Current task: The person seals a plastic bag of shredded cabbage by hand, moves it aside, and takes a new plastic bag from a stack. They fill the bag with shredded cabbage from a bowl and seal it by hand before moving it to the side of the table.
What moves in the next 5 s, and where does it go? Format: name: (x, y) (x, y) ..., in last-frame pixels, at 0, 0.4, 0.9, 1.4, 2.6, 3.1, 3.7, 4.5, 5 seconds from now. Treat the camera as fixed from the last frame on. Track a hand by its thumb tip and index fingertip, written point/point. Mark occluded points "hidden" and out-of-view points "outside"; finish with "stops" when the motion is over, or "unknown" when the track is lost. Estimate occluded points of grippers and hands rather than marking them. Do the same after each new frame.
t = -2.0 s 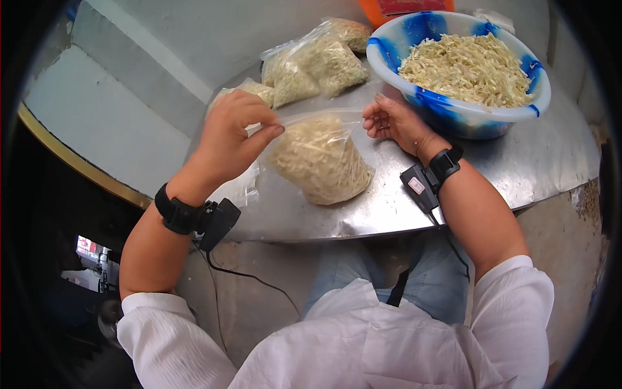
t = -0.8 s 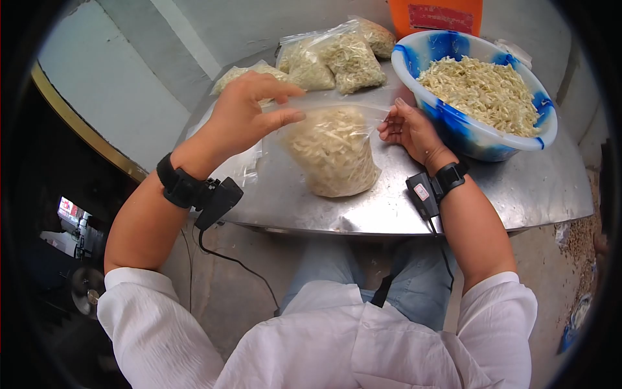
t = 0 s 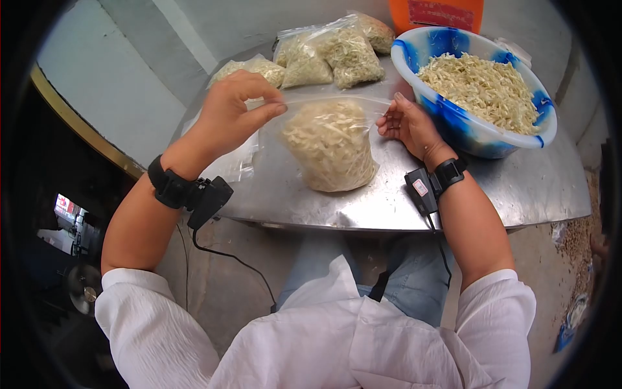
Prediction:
left hand: (280, 108)/(277, 102) (280, 108)/(278, 102) (272, 112)/(268, 104) (273, 110)/(271, 104) (265, 113)/(263, 106) (264, 112)/(262, 108) (272, 112)/(270, 107) (257, 115)/(255, 113) (274, 120)/(269, 90)

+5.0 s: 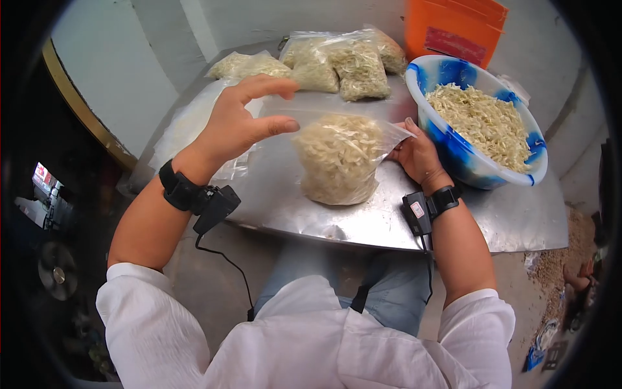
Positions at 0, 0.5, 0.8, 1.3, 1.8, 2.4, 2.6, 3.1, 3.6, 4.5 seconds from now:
clear zip bag of shredded cabbage: (339, 157) (337, 157) (337, 155) (338, 154) (337, 156) (354, 93) (373, 14) (360, 30) (346, 34) (349, 36)
left hand: (297, 125)/(295, 91) (333, 121)/(323, 111) (327, 117)/(322, 99) (272, 133)/(279, 145) (279, 126)/(288, 145) (287, 132)/(293, 151) (288, 135)/(295, 152) (291, 137)/(292, 156) (292, 137)/(292, 156) (289, 134)/(294, 151)
right hand: (408, 118)/(388, 128) (406, 120)/(387, 132) (412, 117)/(391, 126) (405, 106)/(398, 97) (328, 133)/(337, 126) (332, 28)/(343, 35) outside (375, 30)/(377, 33) (348, 30)/(351, 31) (311, 155)/(306, 142)

